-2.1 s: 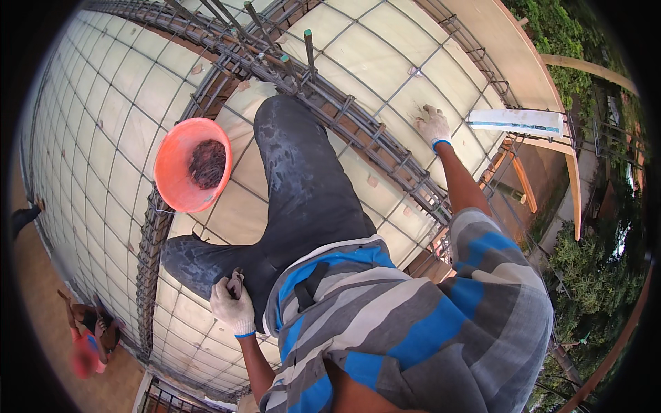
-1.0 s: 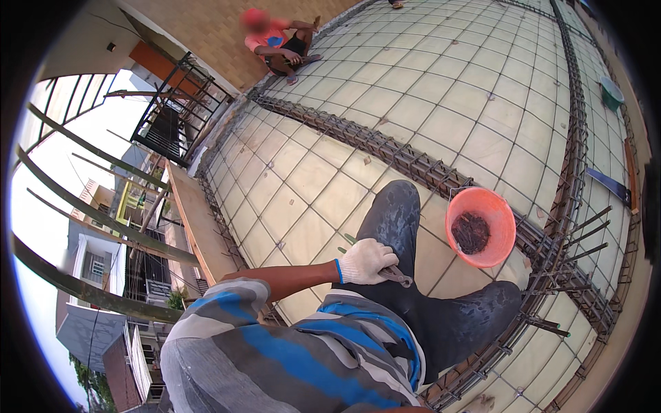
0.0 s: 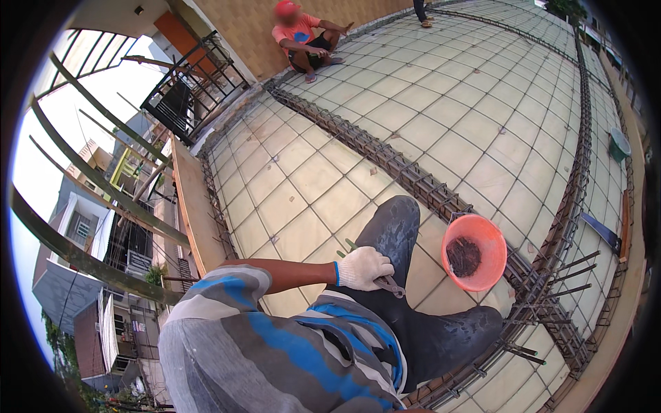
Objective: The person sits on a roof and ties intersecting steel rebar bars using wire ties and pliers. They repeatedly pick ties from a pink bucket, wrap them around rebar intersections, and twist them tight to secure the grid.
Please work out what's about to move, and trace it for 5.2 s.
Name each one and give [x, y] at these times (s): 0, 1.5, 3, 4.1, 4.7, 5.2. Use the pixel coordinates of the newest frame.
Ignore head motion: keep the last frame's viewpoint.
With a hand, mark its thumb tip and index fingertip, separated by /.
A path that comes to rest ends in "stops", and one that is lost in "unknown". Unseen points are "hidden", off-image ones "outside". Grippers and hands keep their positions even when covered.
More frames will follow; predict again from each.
green-handled pliers: [383, 282] [385, 277] [371, 271] [371, 263] [373, 269] [372, 272]
left hand: [383, 285]/[386, 274] [383, 283]/[389, 273] [368, 272]/[376, 264] [370, 267]/[378, 260] [372, 271]/[380, 263] [373, 273]/[381, 266]
right hand: outside [484, 271]/[494, 267] [509, 363]/[509, 369] [464, 412]/outside outside [464, 412]/outside

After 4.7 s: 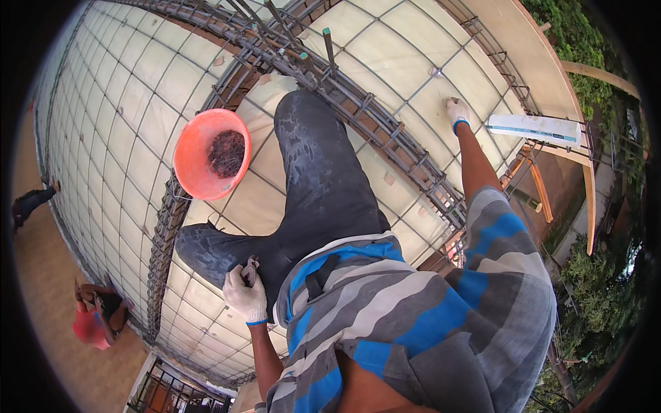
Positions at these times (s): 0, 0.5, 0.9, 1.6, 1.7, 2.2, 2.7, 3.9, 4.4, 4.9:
green-handled pliers: [249, 272] [250, 274] [254, 272] [256, 263] [256, 261] [257, 256] [258, 257] [215, 243] [212, 241] [195, 221]
left hand: [251, 271]/[241, 267] [253, 271]/[242, 267] [255, 273]/[244, 270] [257, 259]/[244, 258] [259, 260]/[247, 260] [263, 256]/[249, 255] [262, 256]/[250, 258] [219, 243]/[217, 249] [216, 240]/[210, 244] [202, 221]/[201, 222]
right hand: [445, 97]/[447, 99] [436, 94]/[443, 97] [438, 92]/[436, 95] [213, 150]/[205, 138] [209, 188]/[198, 179] [246, 97]/[238, 84] [308, 49]/[303, 34] [283, 30]/[290, 30] [282, 39]/[288, 32] [251, 44]/[269, 37]

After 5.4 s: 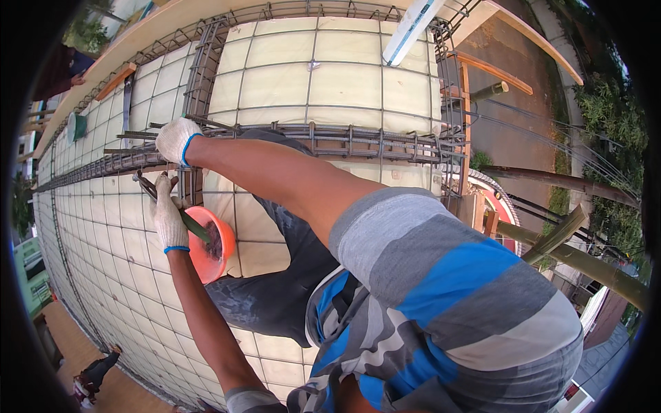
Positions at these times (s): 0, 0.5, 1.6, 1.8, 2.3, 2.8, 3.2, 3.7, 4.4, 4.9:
green-handled pliers: [160, 198] [171, 165] [191, 139] [191, 138] [189, 143] [186, 147] [190, 164] [188, 164] [194, 152] [189, 164]
left hand: [160, 181]/[170, 182] [159, 140]/[168, 141] [199, 125]/[206, 132] [200, 123]/[207, 128] [197, 125]/[204, 132] [197, 129]/[203, 137] [194, 147]/[199, 152] [192, 146]/[197, 150] [200, 137]/[207, 143] [189, 148]/[198, 148]
right hand: [167, 153]/[171, 151] [287, 111]/[293, 107] [348, 120]/[357, 121] [348, 121]/[356, 118] [344, 122]/[352, 121] [346, 122]/[353, 126] [355, 120]/[361, 120] [413, 63]/[419, 55] [417, 61]/[422, 56] [406, 80]/[411, 79]

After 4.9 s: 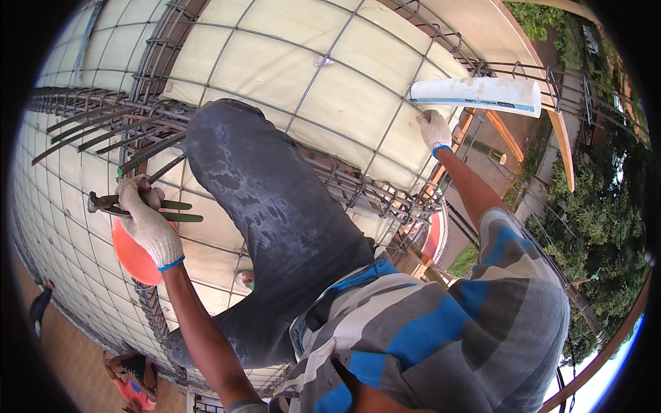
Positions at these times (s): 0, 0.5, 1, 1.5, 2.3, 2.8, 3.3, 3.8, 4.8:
green-handled pliers: [132, 209] [131, 208] [125, 210] [124, 207] [125, 208] [131, 206] [137, 192] [131, 208] [129, 208]
right hand: [418, 115]/[423, 115] [423, 111]/[428, 106] [429, 94]/[431, 81] [423, 111]/[421, 105] [427, 104]/[431, 99] [431, 112]/[436, 109] [384, 55]/[392, 40] [376, 50]/[391, 39] [433, 44]/[435, 41]

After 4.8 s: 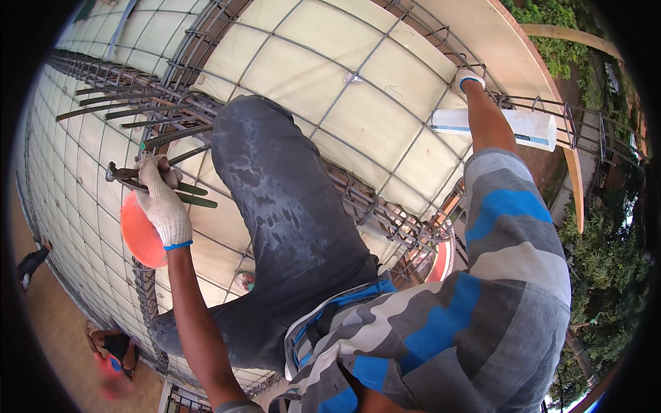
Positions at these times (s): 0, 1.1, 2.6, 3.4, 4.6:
right hand: [458, 76]/[460, 73] [462, 85]/[463, 75] [447, 102]/[450, 100] [453, 94]/[456, 96] [394, 37]/[398, 30]

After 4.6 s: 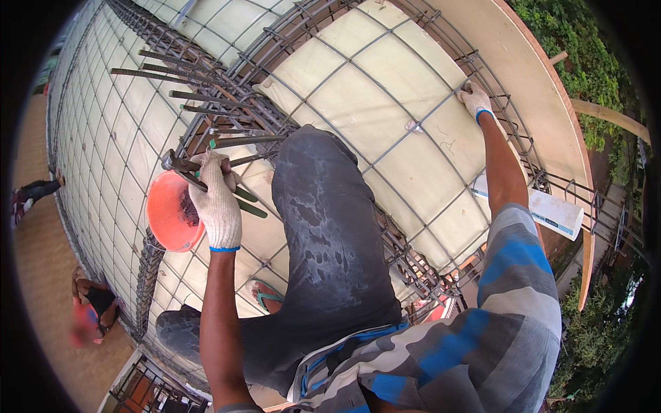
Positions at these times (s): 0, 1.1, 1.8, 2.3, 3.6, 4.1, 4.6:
green-handled pliers: [198, 178] [201, 181] [201, 175] [201, 172] [206, 161] [211, 153] [228, 136]
thin tie wire pieces: hidden [449, 143] [446, 145] [443, 141] [452, 138] [465, 135] hidden
left hand: [212, 157]/[217, 164] [215, 156]/[225, 166] [215, 153]/[223, 166] [215, 151]/[225, 158] [219, 144]/[230, 152] [226, 138]/[233, 138] [234, 141]/[237, 139]
right hand: [457, 92]/[462, 85] [453, 144]/[454, 138] [448, 152]/[451, 137] [446, 146]/[447, 141] [449, 141]/[454, 138] [458, 138]/[463, 138] [397, 163]/[390, 149]

